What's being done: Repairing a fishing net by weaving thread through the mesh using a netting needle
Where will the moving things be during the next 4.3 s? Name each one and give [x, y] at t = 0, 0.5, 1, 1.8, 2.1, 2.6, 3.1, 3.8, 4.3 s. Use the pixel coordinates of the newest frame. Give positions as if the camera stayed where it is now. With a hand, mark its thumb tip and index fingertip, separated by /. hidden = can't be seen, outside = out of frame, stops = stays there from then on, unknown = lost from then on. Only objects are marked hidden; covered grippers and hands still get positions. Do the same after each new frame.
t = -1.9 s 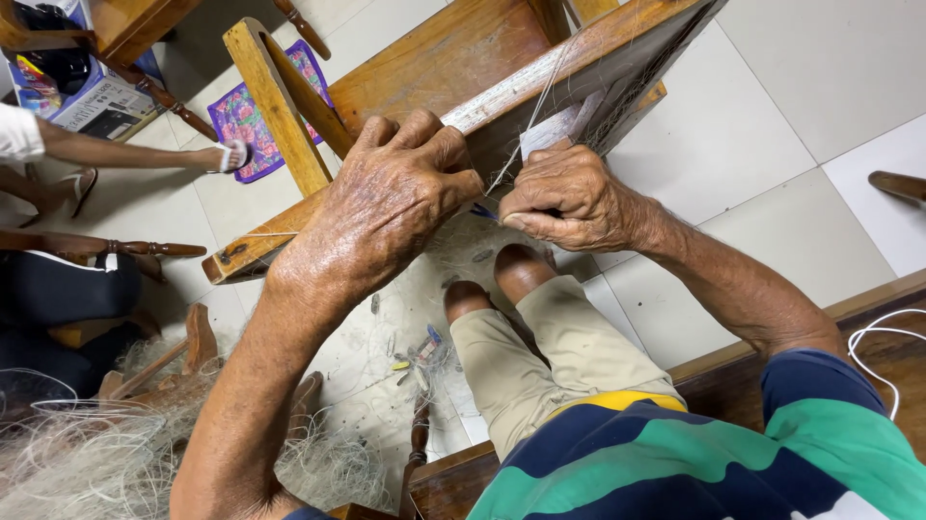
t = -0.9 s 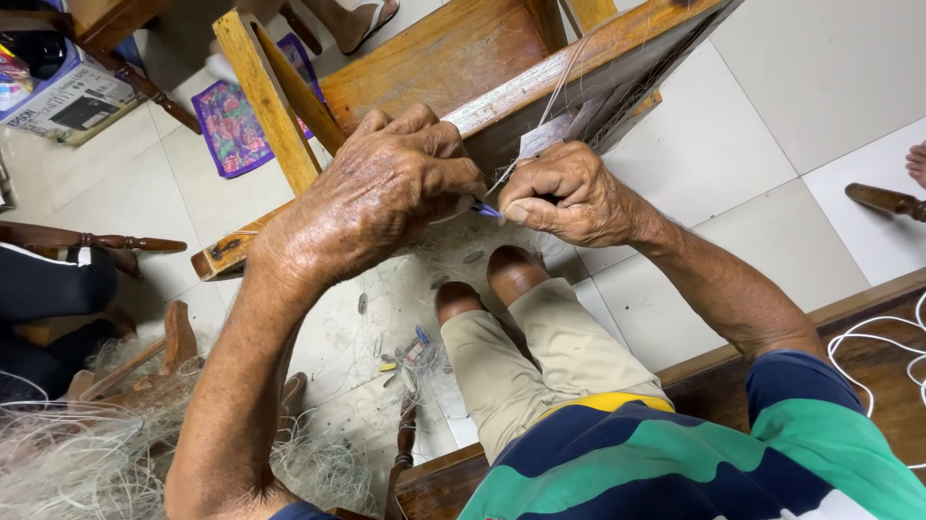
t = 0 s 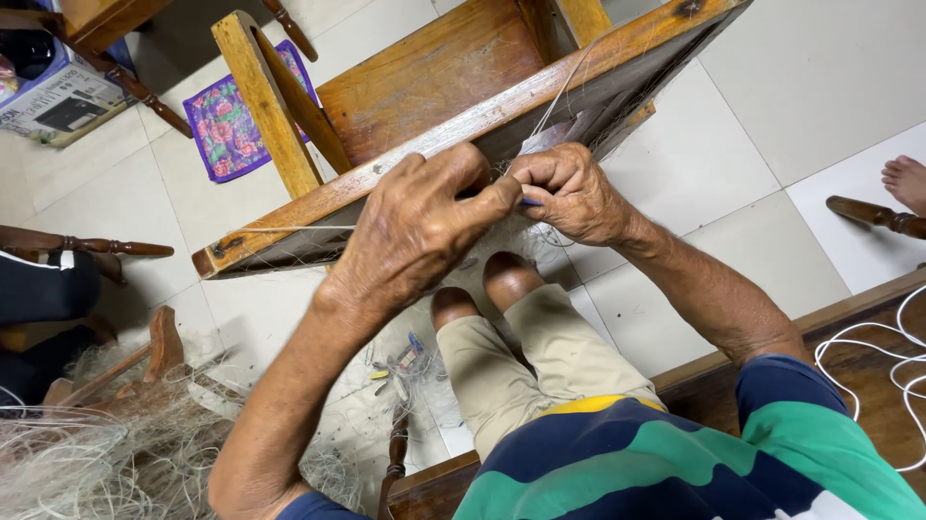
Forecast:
blue netting needle: [527, 204] [530, 250] [609, 414] [571, 402] [565, 415] [589, 387] [543, 404] [487, 396] [473, 390]
clear fishing net with white edge cord: [528, 156] [485, 215] [487, 249] [478, 248] [473, 249] [475, 248] [481, 243] stops
left hand: [499, 193]/[511, 183] [566, 273]/[567, 284] [639, 438]/[640, 446] [582, 405]/[587, 393] [578, 418]/[585, 411] [601, 390]/[606, 386] [550, 407]/[561, 400] [486, 397]/[500, 397] [477, 396]/[480, 377]
right hand: [515, 193]/[517, 211] [507, 205]/[506, 224] [517, 239]/[512, 245] [513, 238]/[507, 247] [507, 239]/[501, 248] [514, 234]/[507, 246] [515, 228]/[512, 240] [518, 222]/[516, 235] [512, 235]/[507, 244]

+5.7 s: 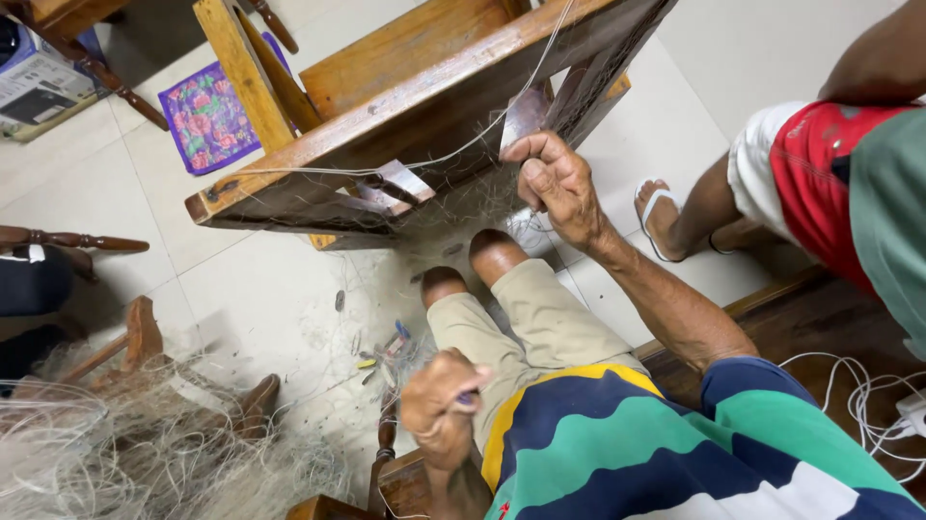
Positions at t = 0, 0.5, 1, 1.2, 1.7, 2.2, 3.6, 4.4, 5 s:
blue netting needle: [466, 397] [530, 449] [499, 471] [576, 475] [670, 471] [693, 458] [697, 457] [629, 382] [513, 239]
left hand: [473, 385]/[487, 385] [542, 451]/[552, 437] [513, 471]/[520, 444] [589, 481]/[598, 450] [673, 485]/[696, 458] [693, 474]/[715, 451] [695, 473]/[717, 450] [640, 372]/[656, 355] [517, 247]/[515, 210]
right hand: [529, 164]/[510, 157] [527, 173]/[509, 173] [517, 189]/[515, 186] [504, 190]/[521, 175] [510, 187]/[518, 189] [540, 193]/[530, 177] [551, 182]/[530, 178] [524, 160]/[532, 160] [524, 171]/[526, 169]

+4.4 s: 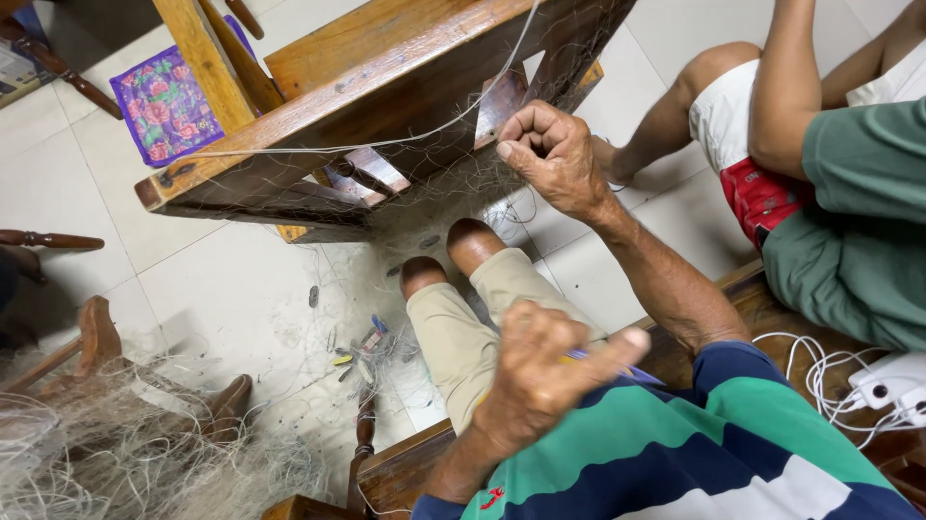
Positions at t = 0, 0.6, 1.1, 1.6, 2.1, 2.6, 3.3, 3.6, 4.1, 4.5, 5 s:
blue netting needle: [605, 364] [488, 223] [472, 204] [493, 192] [480, 193] [475, 217] [506, 214] [450, 213] [495, 120] [504, 123] [509, 121]
clear fishing net with white edge cord: [457, 168] [459, 162] [463, 158] [464, 154] [462, 143] [460, 160] [478, 152] [473, 155] [483, 152] stops
left hand: [616, 354]/[630, 336] [492, 231]/[490, 193] [462, 213]/[466, 181] [472, 199]/[491, 173] [498, 181]/[492, 179] [492, 214]/[488, 215] [494, 216]/[504, 206] [443, 216]/[460, 197] [480, 103]/[478, 114] [489, 112]/[496, 117] [484, 112]/[511, 108]
right hand: [499, 144]/[506, 143] [499, 154]/[500, 153] [499, 145]/[497, 138] [503, 132]/[499, 130] [498, 138]/[496, 136] [494, 143]/[492, 140] [497, 140]/[491, 139] [497, 137]/[493, 138] [509, 136]/[504, 138] [514, 130]/[509, 133] [512, 126]/[510, 133]

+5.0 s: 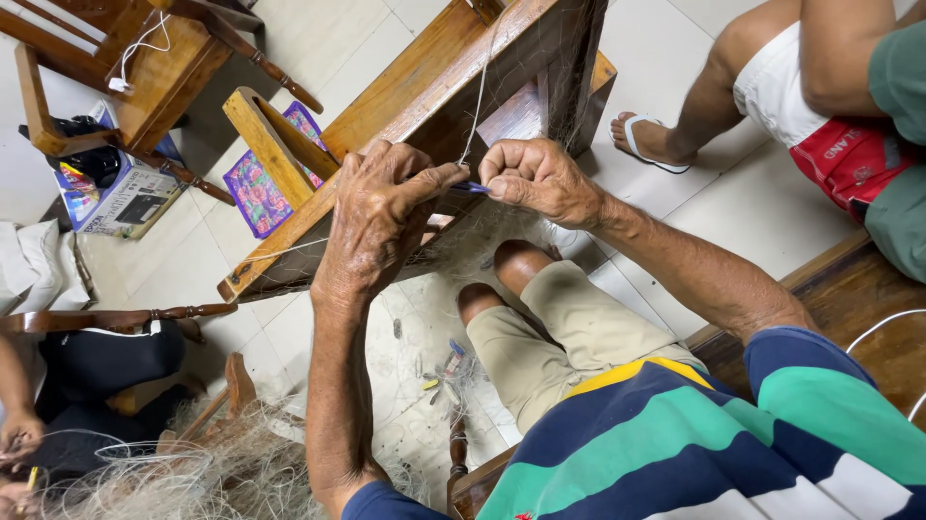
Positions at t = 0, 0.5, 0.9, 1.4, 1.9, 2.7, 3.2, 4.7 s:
blue netting needle: [466, 186] [499, 212] [532, 217] [649, 342] [601, 436] [428, 335] [424, 388] [422, 380]
clear fishing net with white edge cord: [469, 202] [476, 182] [476, 170] [459, 210] [456, 208] [449, 221] stops
left hand: [441, 185]/[465, 175] [510, 222]/[503, 171] [527, 214]/[526, 202] [656, 350]/[661, 314] [610, 446]/[612, 396] [428, 335]/[421, 314] [435, 348]/[424, 334] [439, 350]/[437, 339]
right hand: [486, 179]/[487, 184] [488, 180]/[479, 180] [530, 231]/[480, 198] [498, 198]/[484, 190] [500, 196]/[486, 185] [479, 218]/[482, 215] [472, 216]/[479, 220] [470, 235]/[470, 233]

